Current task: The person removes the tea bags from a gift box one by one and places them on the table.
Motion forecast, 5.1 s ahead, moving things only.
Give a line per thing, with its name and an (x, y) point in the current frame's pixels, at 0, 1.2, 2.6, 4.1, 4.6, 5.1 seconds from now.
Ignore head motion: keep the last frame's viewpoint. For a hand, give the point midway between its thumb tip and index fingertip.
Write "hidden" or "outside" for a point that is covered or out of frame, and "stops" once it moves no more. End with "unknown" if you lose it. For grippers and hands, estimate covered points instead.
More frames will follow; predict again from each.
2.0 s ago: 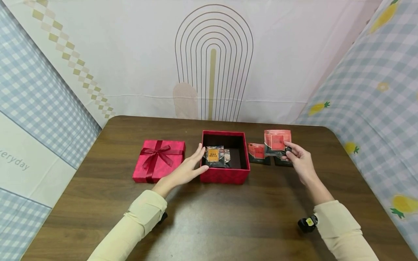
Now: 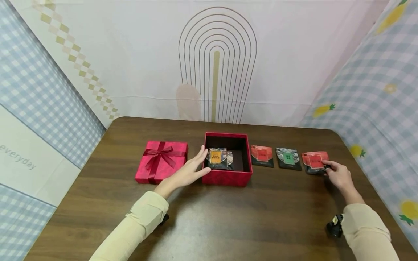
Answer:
right hand: (325, 165) (325, 162) (280, 150) (242, 145) (226, 151) (225, 153)

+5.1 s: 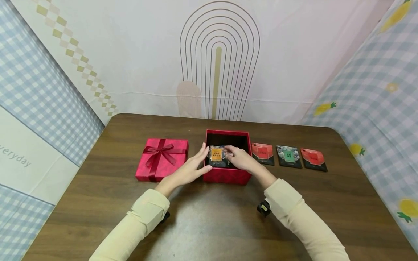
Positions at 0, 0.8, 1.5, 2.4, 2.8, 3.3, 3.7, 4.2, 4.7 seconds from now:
orange-label tea bag: (217, 156) (217, 155) (215, 147) (228, 145) (230, 144) (239, 144) (250, 143) (261, 148) (266, 151)
right hand: (226, 151) (223, 153) (221, 146) (238, 144) (240, 143) (249, 143) (260, 143) (270, 149) (274, 152)

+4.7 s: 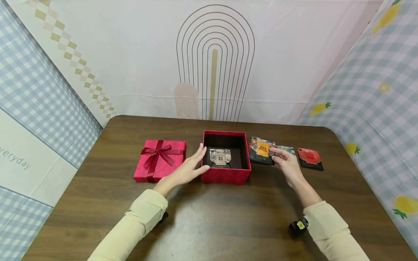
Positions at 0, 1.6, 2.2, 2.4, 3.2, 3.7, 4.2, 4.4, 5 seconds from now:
orange-label tea bag: (263, 150) (262, 177) (262, 171) stops
beige-label tea bag: (220, 158) (220, 158) (220, 158) (220, 158) (220, 158) (219, 158) (215, 159) (214, 158) (212, 155)
right hand: (270, 152) (271, 179) (263, 147) (251, 142) (223, 145) (223, 158) (218, 156) (220, 153) (215, 155)

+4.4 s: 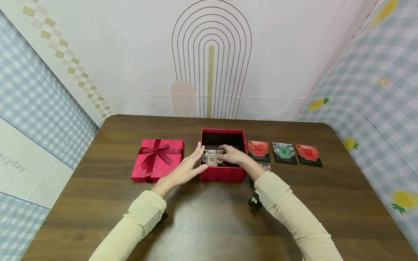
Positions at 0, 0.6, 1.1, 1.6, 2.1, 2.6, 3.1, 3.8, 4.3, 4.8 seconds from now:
beige-label tea bag: (212, 157) (210, 154) (213, 147) (225, 145) (227, 143) (228, 142) (234, 143) (269, 145) (294, 157) (296, 173)
right hand: (219, 151) (214, 153) (218, 147) (232, 145) (236, 144) (236, 144) (243, 144) (277, 147) (302, 160) (303, 173)

